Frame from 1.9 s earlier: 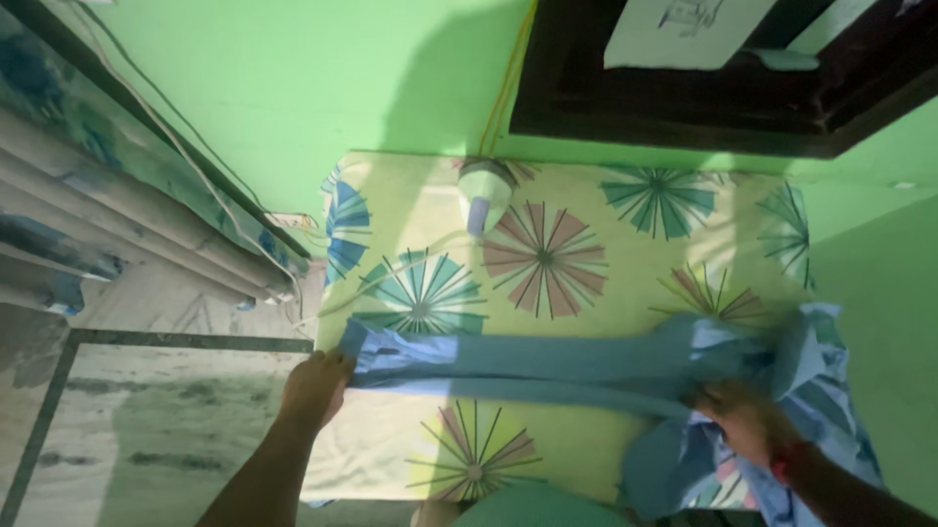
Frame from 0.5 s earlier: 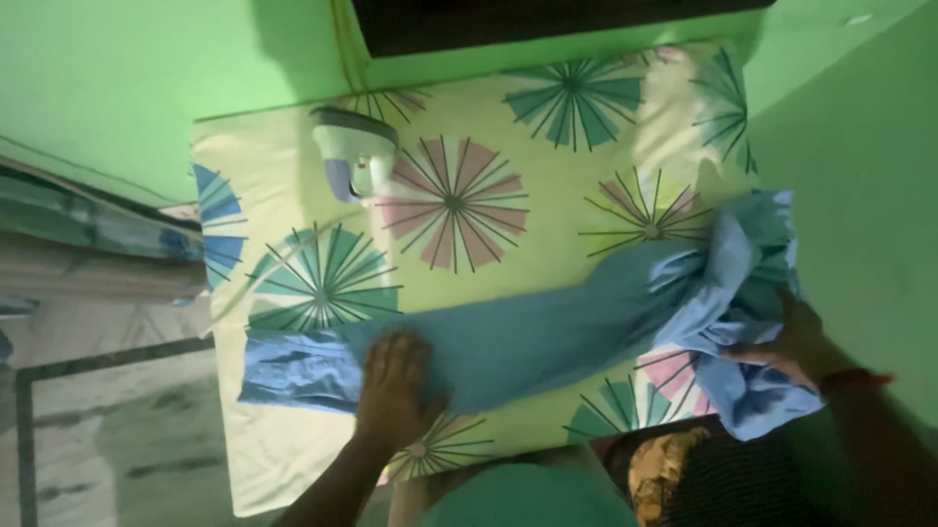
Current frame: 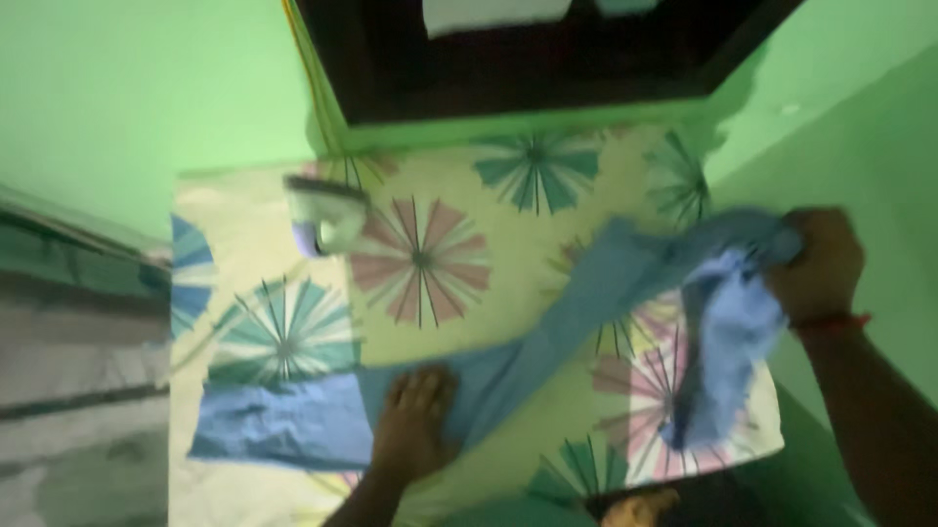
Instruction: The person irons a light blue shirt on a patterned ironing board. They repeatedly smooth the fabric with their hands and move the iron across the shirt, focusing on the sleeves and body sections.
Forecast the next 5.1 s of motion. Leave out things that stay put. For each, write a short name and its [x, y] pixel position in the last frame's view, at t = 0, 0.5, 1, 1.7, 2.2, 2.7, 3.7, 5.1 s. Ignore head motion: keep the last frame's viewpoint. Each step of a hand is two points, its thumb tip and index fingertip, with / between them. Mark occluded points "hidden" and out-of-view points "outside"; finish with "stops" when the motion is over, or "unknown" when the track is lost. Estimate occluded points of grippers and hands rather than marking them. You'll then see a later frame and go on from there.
light blue shirt: [586, 300] [550, 330] [545, 382] [570, 377] [590, 308] [562, 320] [517, 382] [496, 372]
left hand: [459, 439]/[451, 375] [456, 456]/[440, 376] [460, 453]/[441, 369] [526, 381]/[524, 343] [538, 341]/[533, 330] [525, 320]/[517, 311] [256, 446]/[250, 442] [247, 425]/[242, 408]
right hand: [776, 256]/[787, 242] [609, 343]/[636, 316] [635, 423]/[643, 418] [639, 374]/[704, 371] [709, 239]/[736, 236] [602, 321]/[637, 300] [607, 426]/[606, 418] [523, 310]/[519, 307]

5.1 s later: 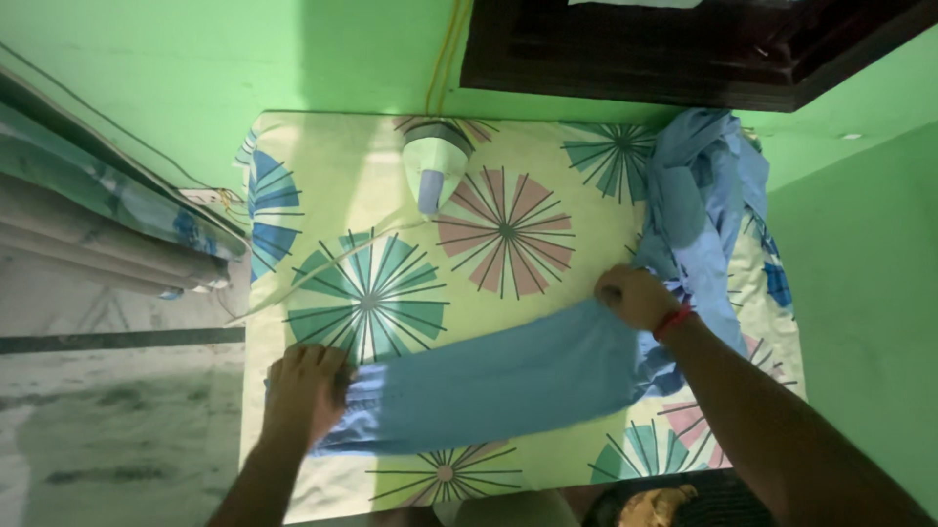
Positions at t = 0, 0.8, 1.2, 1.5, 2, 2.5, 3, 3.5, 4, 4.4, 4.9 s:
light blue shirt: [601, 351] [628, 346] [587, 303] [583, 327] [624, 281] [592, 311] [627, 324] [624, 328] [637, 325] [629, 313] [619, 318]
white and purple corded iron: [435, 164] [435, 164] [435, 164] [435, 164] [435, 129] [456, 360] [500, 371] [679, 378] [533, 385] [550, 377] [582, 379]
left hand: [348, 375]/[341, 358] [370, 430]/[350, 374] [388, 399]/[364, 349] [354, 432]/[325, 377] [289, 417]/[232, 387] [279, 398]/[284, 374] [396, 423]/[370, 363] [407, 446]/[373, 364] [410, 418]/[366, 364] [372, 429]/[330, 363] [371, 435]/[330, 367]
right hand: [607, 295]/[603, 292] [636, 354]/[654, 307] [530, 351]/[539, 316] [603, 325]/[621, 289] [419, 137]/[432, 142] [468, 312]/[458, 332] [511, 354]/[510, 360] [696, 366]/[695, 353] [524, 367]/[529, 367] [525, 362]/[523, 378] [597, 374]/[596, 365]

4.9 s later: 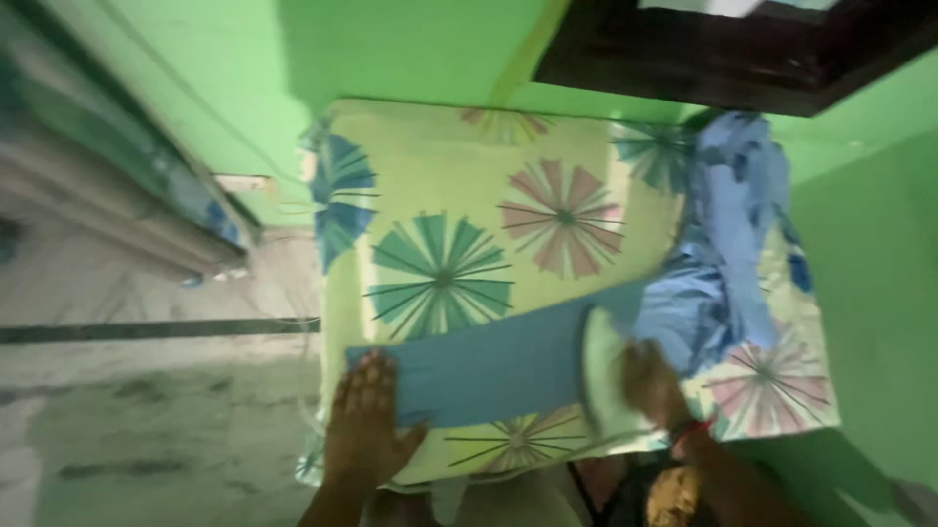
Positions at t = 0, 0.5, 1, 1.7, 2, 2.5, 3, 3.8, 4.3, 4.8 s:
light blue shirt: [652, 315] [630, 310] [669, 300] [651, 304] [674, 316] [670, 311] [666, 313] [656, 303] [667, 306] [684, 319]
white and purple corded iron: [613, 373] [649, 358] [742, 339] [723, 364] [543, 410] [490, 467] [470, 468] [449, 480] [524, 429] [581, 389]
left hand: [428, 420]/[388, 354] [519, 405]/[503, 341] [516, 407]/[505, 343] [481, 414]/[449, 351] [413, 400]/[376, 362] [386, 404]/[362, 366] [377, 402]/[358, 364] [371, 404]/[351, 385] [368, 405]/[338, 386] [432, 379]/[407, 333]
right hand: [626, 368]/[624, 360] [629, 349]/[632, 347] [692, 338]/[693, 335] [683, 365]/[676, 351] [517, 400]/[516, 383] [495, 412]/[494, 393] [480, 412]/[485, 397] [480, 409]/[482, 385] [538, 374]/[540, 351] [564, 354]/[575, 340]

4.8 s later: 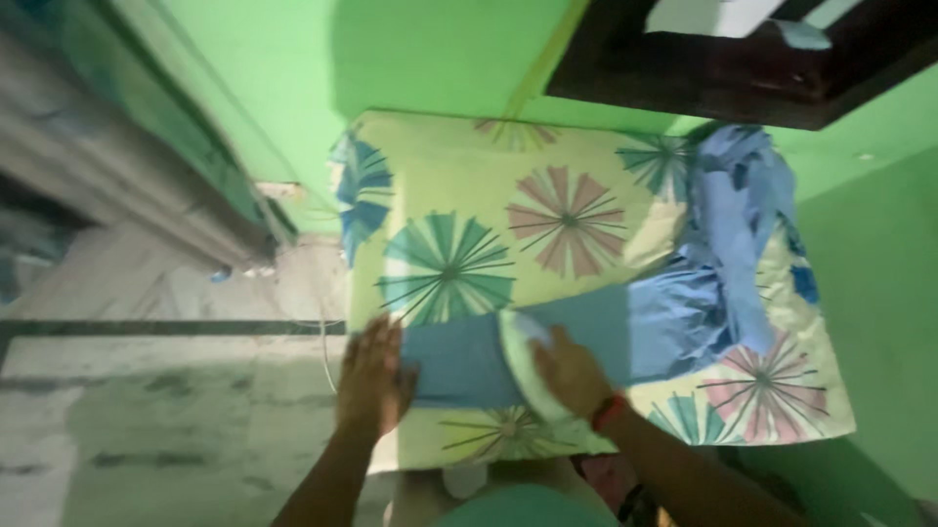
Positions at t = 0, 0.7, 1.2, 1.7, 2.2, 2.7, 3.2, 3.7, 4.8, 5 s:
light blue shirt: [660, 315] [666, 285] [661, 278] [651, 313] [656, 307] [656, 293] [633, 309] [649, 296] [661, 294] [671, 273]
white and purple corded iron: [533, 363] [649, 340] [656, 342] [514, 378] [536, 362] [613, 334] [676, 349] [469, 369] [600, 338] [655, 336]
left hand: [414, 365]/[391, 321] [547, 379]/[544, 333] [519, 378]/[509, 330] [423, 379]/[409, 336] [414, 377]/[399, 332] [410, 389]/[396, 342] [409, 382]/[393, 340] [398, 380]/[382, 341] [386, 388]/[380, 344] [385, 389]/[380, 343]
right hand: [541, 346]/[554, 334] [666, 332]/[676, 324] [666, 322]/[673, 318] [513, 361]/[516, 354] [529, 337]/[539, 333] [619, 305]/[626, 306] [695, 324]/[707, 322] [478, 334]/[484, 332] [609, 308]/[623, 314] [664, 308]/[674, 315]

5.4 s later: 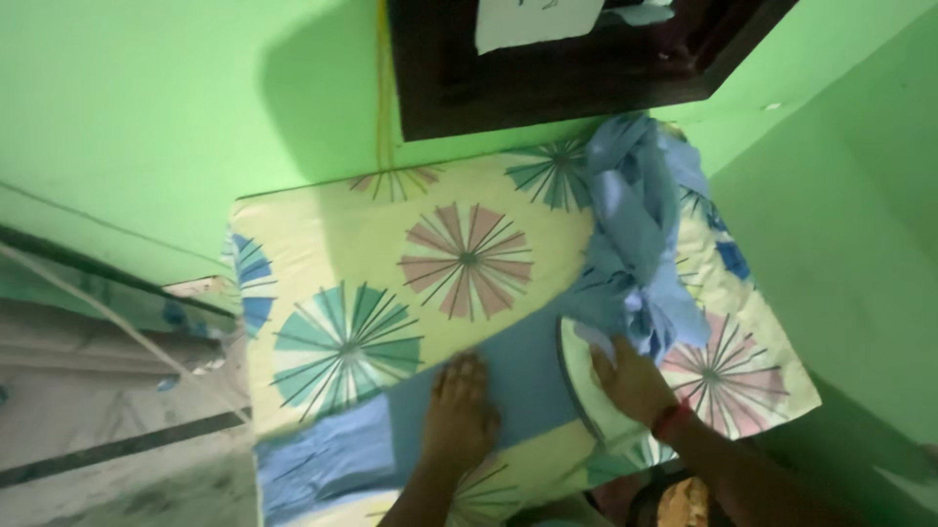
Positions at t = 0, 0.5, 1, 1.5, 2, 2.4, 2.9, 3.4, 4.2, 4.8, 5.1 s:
light blue shirt: [564, 307] [601, 290] [579, 308] [549, 332] [544, 333] [556, 331] [528, 346] [487, 361] [505, 353] [511, 362] [515, 350]
white and purple corded iron: [595, 376] [616, 370] [620, 352] [436, 426] [629, 354] [643, 378] [570, 407] [441, 421] [386, 432] [423, 427] [372, 453]
left hand: [484, 404]/[472, 359] [496, 409]/[475, 358] [447, 422]/[419, 376] [337, 454]/[318, 412] [334, 465]/[314, 423] [334, 460]/[316, 418] [323, 461]/[301, 422] [295, 468]/[257, 437] [298, 464]/[289, 486] [296, 472]/[292, 476] [303, 470]/[294, 475]
right hand: [597, 348]/[609, 339] [609, 348]/[617, 334] [620, 328]/[630, 316] [430, 407]/[436, 391] [631, 325]/[645, 322] [648, 350]/[659, 351] [580, 389]/[571, 375] [428, 416]/[442, 389] [394, 442]/[400, 414] [428, 450]/[436, 420] [367, 467]/[373, 432]

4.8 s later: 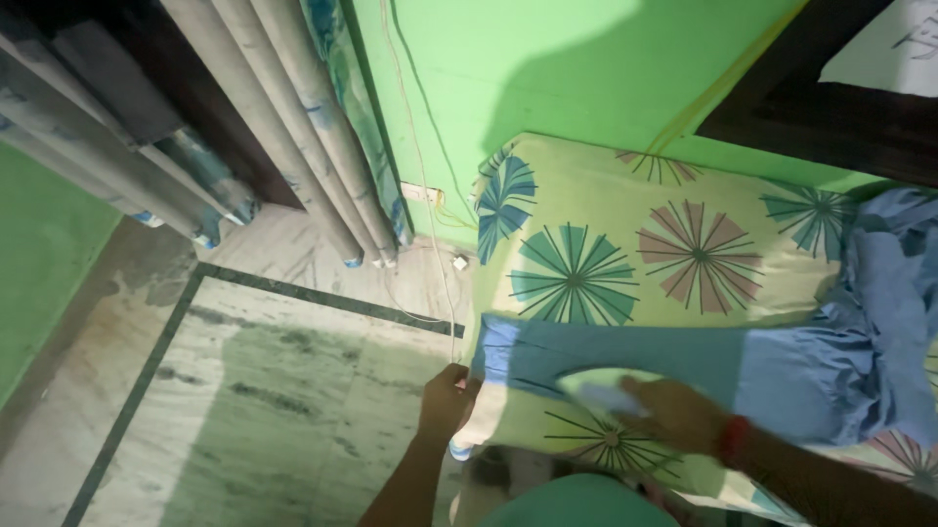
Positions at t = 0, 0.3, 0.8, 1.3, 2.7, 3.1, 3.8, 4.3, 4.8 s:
light blue shirt: [791, 373] [794, 366] [802, 365] [791, 361] [868, 369] [846, 372] [856, 360] stops
white and purple corded iron: [613, 395] [567, 391] [596, 398] [568, 372] [814, 462] [787, 455] [649, 232] [683, 217] [698, 230]
left hand: [479, 375]/[467, 377] [481, 377]/[466, 377] [481, 377]/[468, 383] [505, 374]/[503, 332] [548, 386]/[546, 339] [569, 410]/[571, 368] [439, 340]/[427, 341] [307, 285]/[296, 293] [541, 365]/[541, 333]
right hand: [616, 416]/[622, 396] [563, 399]/[570, 375] [599, 402]/[604, 384] [572, 343]/[574, 347] [842, 441]/[856, 439] [811, 418]/[792, 428] [622, 250]/[634, 230] [645, 244]/[663, 228] [662, 249]/[675, 234]

